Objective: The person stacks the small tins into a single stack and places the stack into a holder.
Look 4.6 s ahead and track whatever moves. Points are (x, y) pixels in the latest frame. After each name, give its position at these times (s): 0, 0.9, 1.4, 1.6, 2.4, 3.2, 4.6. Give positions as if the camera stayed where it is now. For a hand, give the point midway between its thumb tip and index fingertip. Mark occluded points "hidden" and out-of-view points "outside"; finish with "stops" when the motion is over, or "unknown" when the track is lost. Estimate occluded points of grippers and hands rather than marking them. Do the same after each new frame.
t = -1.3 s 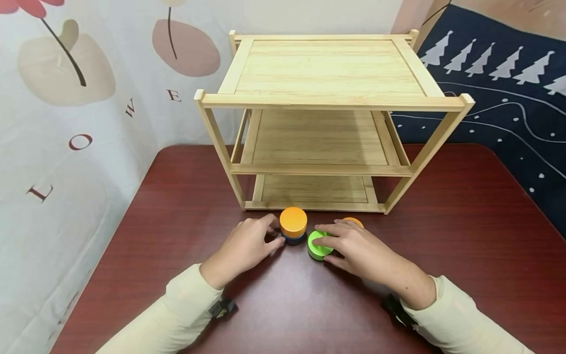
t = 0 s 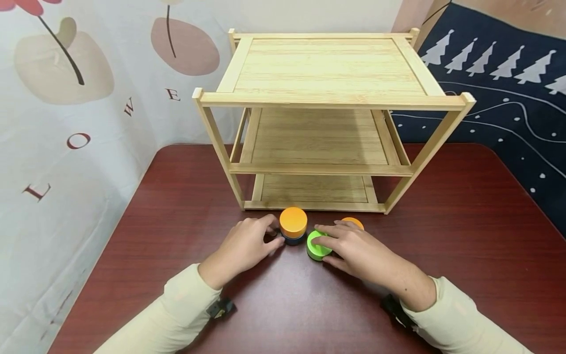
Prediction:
green round tin: (319, 246) (320, 248) (322, 243) (323, 242) (324, 237) (322, 234) (319, 220)
right hand: (310, 254) (312, 254) (315, 250) (315, 251) (316, 245) (315, 242) (310, 225)

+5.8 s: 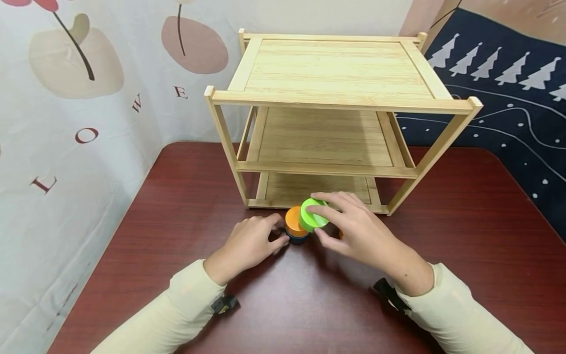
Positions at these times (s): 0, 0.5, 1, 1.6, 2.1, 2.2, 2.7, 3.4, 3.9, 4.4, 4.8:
green round tin: (314, 214) (311, 214) (306, 211) (302, 212) stops
right hand: (304, 221) (301, 221) (295, 219) (293, 221) (292, 221) (292, 221) (293, 221) (307, 220) (315, 220) (323, 224) (328, 223)

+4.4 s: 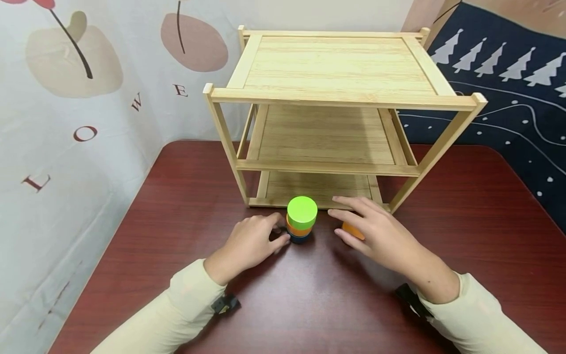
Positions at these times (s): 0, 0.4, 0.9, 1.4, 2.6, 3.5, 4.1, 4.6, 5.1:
right hand: (324, 223) (329, 222) (331, 224) (332, 226) (334, 231) stops

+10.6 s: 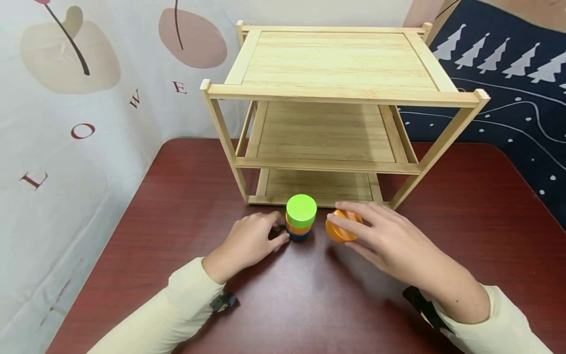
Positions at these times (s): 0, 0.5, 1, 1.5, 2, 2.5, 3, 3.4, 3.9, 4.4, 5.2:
orange round tin: (342, 225) (339, 217) (331, 210) (325, 207) (317, 205) (310, 203) (306, 202) (304, 201) stops
right hand: (331, 233) (326, 223) (318, 216) (311, 213) (302, 211) (296, 211) (294, 209) (291, 207) (289, 206) (296, 205) (318, 200)

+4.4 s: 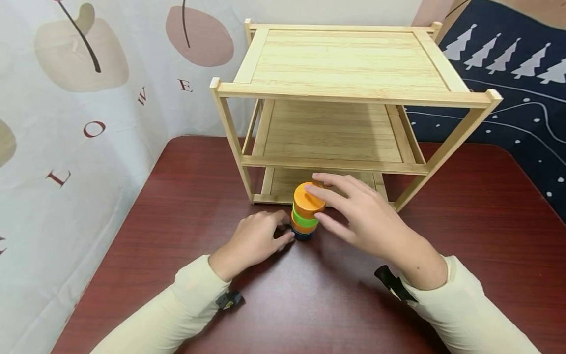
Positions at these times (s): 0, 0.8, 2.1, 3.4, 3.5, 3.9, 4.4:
left hand: (284, 231) (284, 231) (290, 221) (289, 211) (289, 211) (288, 206) (289, 205)
right hand: (303, 204) (326, 199) (319, 221) (305, 224) (304, 224) (303, 223) (299, 226)

